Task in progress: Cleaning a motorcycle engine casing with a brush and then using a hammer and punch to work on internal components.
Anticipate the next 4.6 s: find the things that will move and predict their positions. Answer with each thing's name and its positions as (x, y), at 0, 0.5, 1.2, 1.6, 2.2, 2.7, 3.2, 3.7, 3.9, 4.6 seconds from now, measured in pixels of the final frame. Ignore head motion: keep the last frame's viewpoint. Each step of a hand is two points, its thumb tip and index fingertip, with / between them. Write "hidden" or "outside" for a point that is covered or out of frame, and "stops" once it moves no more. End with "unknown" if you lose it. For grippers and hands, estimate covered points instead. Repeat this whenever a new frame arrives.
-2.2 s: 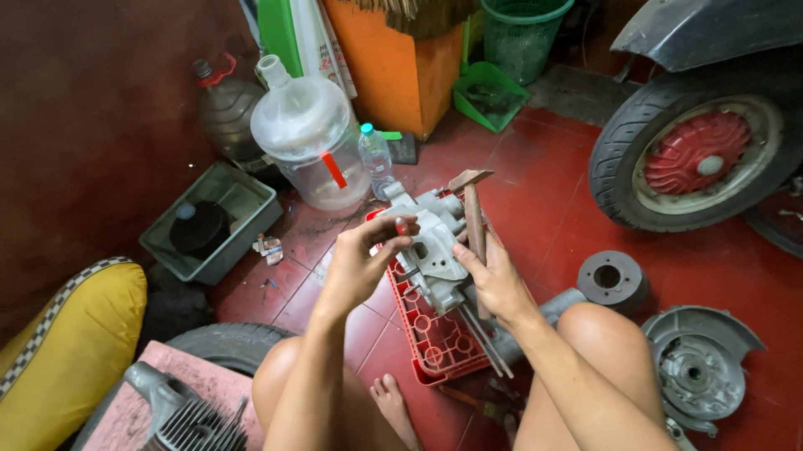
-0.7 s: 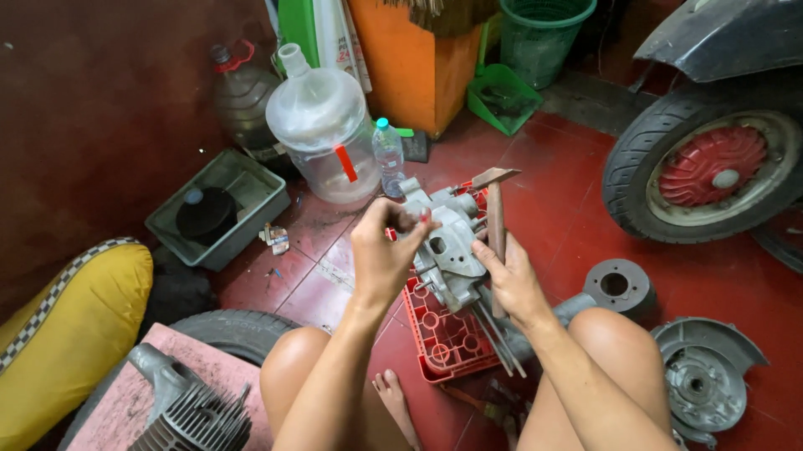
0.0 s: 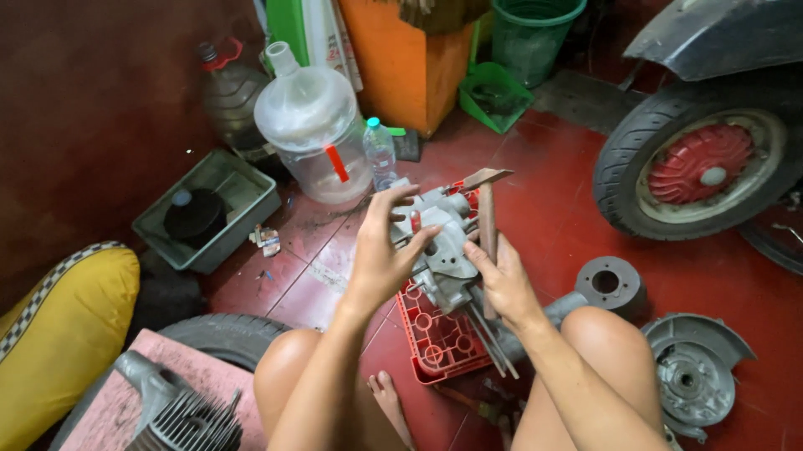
left hand: (441, 228)/(415, 185) (453, 215)/(418, 206) (443, 240)/(439, 210) (447, 227)/(407, 228) (438, 223)/(417, 220) (437, 218)/(415, 215) (443, 217)/(410, 219) (437, 218)/(414, 213) (435, 221)/(433, 192) (440, 219)/(411, 214)

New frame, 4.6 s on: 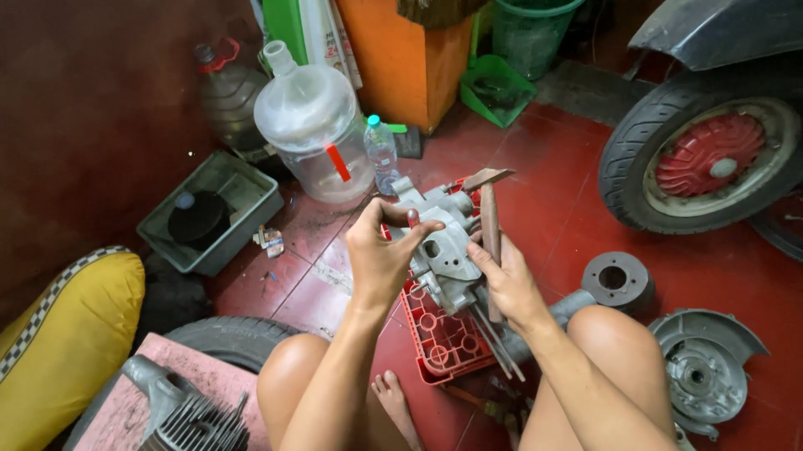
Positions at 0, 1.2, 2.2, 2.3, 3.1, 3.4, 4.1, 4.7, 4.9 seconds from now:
wooden-handled hammer: (491, 225) (490, 229) (489, 228) (490, 228) (486, 229) (489, 232) (476, 230) (469, 225) (470, 223)
red-handled screwdriver: (414, 222) (414, 229) (417, 226) (415, 227) (415, 219) (417, 220) (400, 218) stops
left hand: (439, 223)/(411, 218) (432, 236)/(430, 221) (439, 233)/(424, 206) (427, 236)/(431, 215) (427, 231)/(414, 222) (430, 225)/(415, 212) (417, 225)/(397, 203) (418, 224)/(398, 201) (409, 233)/(407, 215)

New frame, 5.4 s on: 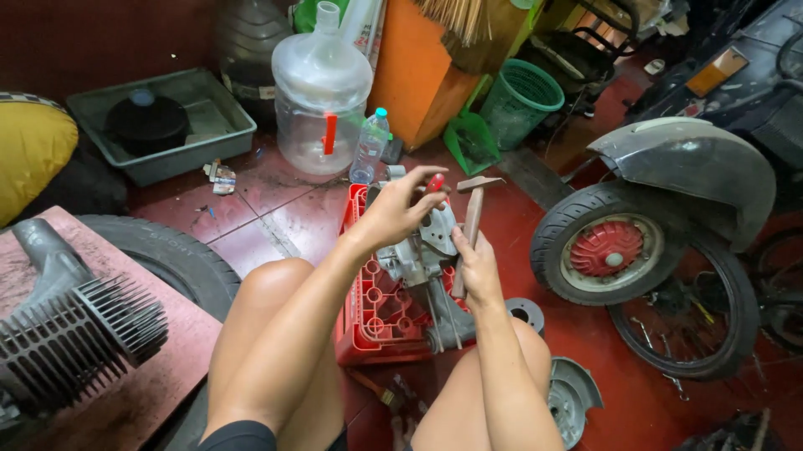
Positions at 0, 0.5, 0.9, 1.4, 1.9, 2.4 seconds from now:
left hand: (441, 199)/(445, 175) (451, 198)/(424, 189) (445, 198)/(429, 187) (439, 192)/(437, 182) (435, 194)/(444, 181) (447, 193)/(434, 181)

